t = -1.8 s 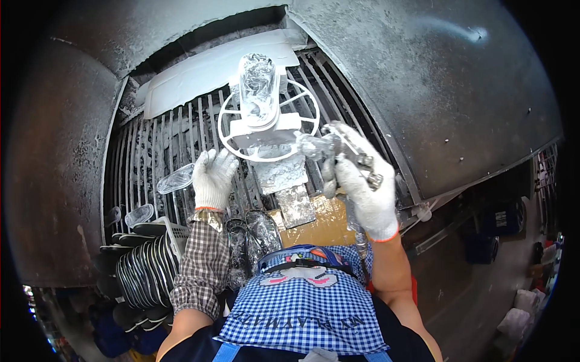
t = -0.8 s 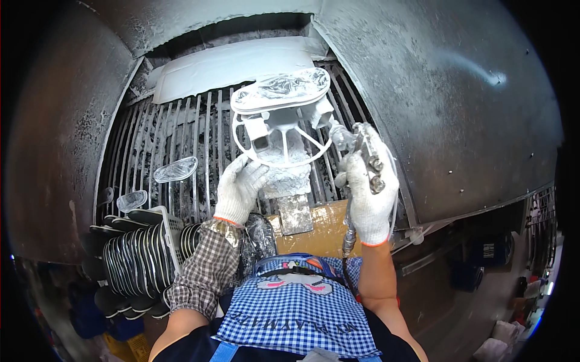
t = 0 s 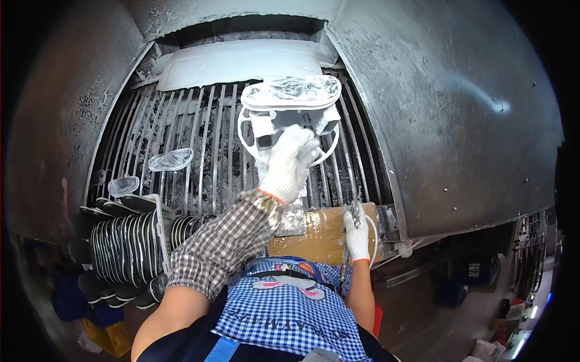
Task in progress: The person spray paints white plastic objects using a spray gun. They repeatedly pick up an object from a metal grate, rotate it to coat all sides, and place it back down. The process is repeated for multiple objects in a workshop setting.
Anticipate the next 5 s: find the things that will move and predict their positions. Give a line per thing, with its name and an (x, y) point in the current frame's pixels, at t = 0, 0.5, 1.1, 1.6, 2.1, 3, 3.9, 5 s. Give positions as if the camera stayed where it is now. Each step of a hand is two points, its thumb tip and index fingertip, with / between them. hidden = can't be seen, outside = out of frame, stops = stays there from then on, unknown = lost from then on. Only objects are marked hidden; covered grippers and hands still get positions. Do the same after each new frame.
metal spray gun: (356, 214) (346, 230) (347, 229) (347, 229) (347, 228) (346, 228) (351, 227) (329, 140)
left hand: (298, 130)/(303, 128) (324, 120)/(315, 101) (307, 92)/(311, 98) (297, 87)/(303, 93) (298, 89)/(300, 91) (295, 96)/(299, 95) (317, 126)/(319, 128) (299, 188)/(303, 190)
right hand: (345, 214)/(357, 202) (335, 235)/(342, 223) (336, 234)/(343, 223) (336, 234)/(343, 222) (336, 233)/(344, 220) (335, 234)/(343, 222) (342, 230)/(353, 216) (320, 151)/(330, 124)

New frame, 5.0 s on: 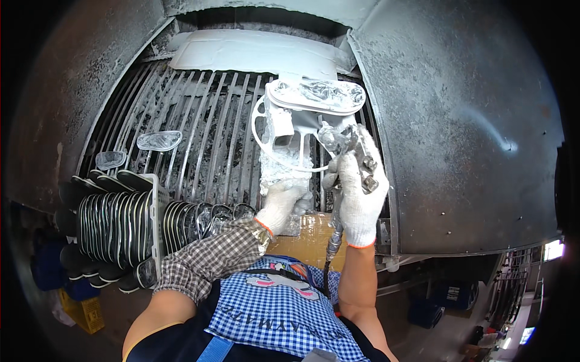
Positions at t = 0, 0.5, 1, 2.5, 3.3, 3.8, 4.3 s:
metal spray gun: (350, 149) (367, 196) (353, 236) (342, 237) (342, 239) (340, 240) (337, 240)
white film-covered shoe soles: (315, 95) (315, 95) (315, 95) (195, 149) stops
dark film-covered shoe soles: hidden hidden hidden (207, 228) (207, 228) (207, 228) (215, 245)
left hand: (304, 190)/(307, 193) (330, 135)/(319, 126) (334, 105)/(331, 105) (201, 149)/(206, 149) (199, 156)/(205, 160) (238, 206)/(236, 196) (219, 231)/(223, 214)
right hand: (341, 159)/(353, 133) (362, 201)/(373, 182) (343, 234)/(350, 226) (332, 235)/(339, 228) (333, 235)/(340, 228) (330, 236)/(337, 232) (329, 238)/(337, 230)

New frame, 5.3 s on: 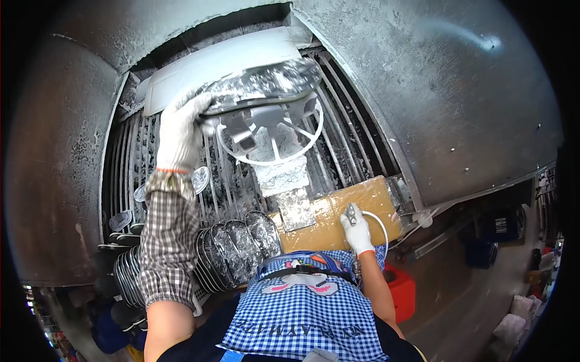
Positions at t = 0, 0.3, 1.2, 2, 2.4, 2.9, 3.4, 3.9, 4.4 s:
metal spray gun: (351, 214) (351, 215) (351, 214) (337, 165) (282, 150) (312, 129) (333, 125) (351, 122) (365, 123)
dark film-covered shoe soles: (258, 87) (253, 80) (251, 87) (243, 90) (243, 90) (244, 91) (244, 90) (247, 88) (256, 87)
left hand: (204, 95)/(207, 88) (211, 85)/(213, 77) (218, 98)/(216, 94) (258, 172)/(257, 162) (277, 172)/(279, 159) (273, 172)/(280, 157) (263, 172)/(270, 154) (246, 171)/(255, 154) (227, 165)/(232, 151)
right hand: (343, 218)/(352, 205) (343, 217)/(351, 204) (343, 217)/(352, 203) (329, 179)/(332, 144) (281, 174)/(283, 122) (308, 140)/(311, 111) (330, 132)/(333, 106) (348, 128)/(351, 103) (364, 127)/(367, 104)

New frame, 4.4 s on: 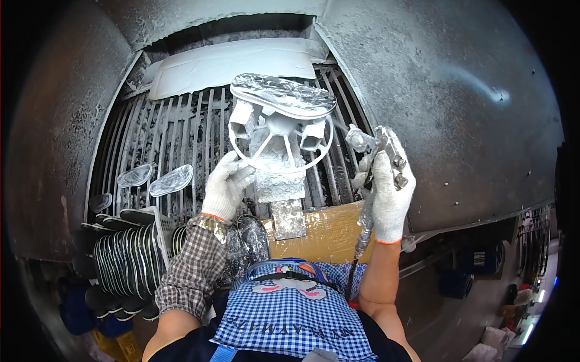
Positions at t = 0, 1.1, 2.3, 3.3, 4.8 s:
metal spray gun: (378, 150) (378, 174) (361, 149) (373, 148) (380, 184)
dark film-covered shoe soles: (283, 96) (290, 98) (285, 99) (294, 100) (294, 103)
left hand: (233, 165)/(239, 152) (246, 170)/(256, 159) (202, 133)/(212, 133) (258, 177)/(269, 172) (254, 172)/(264, 170)
right hand: (378, 154)/(382, 132) (384, 181)/(385, 154) (352, 155)/(364, 131) (365, 155)/(376, 133) (377, 194)/(386, 166)

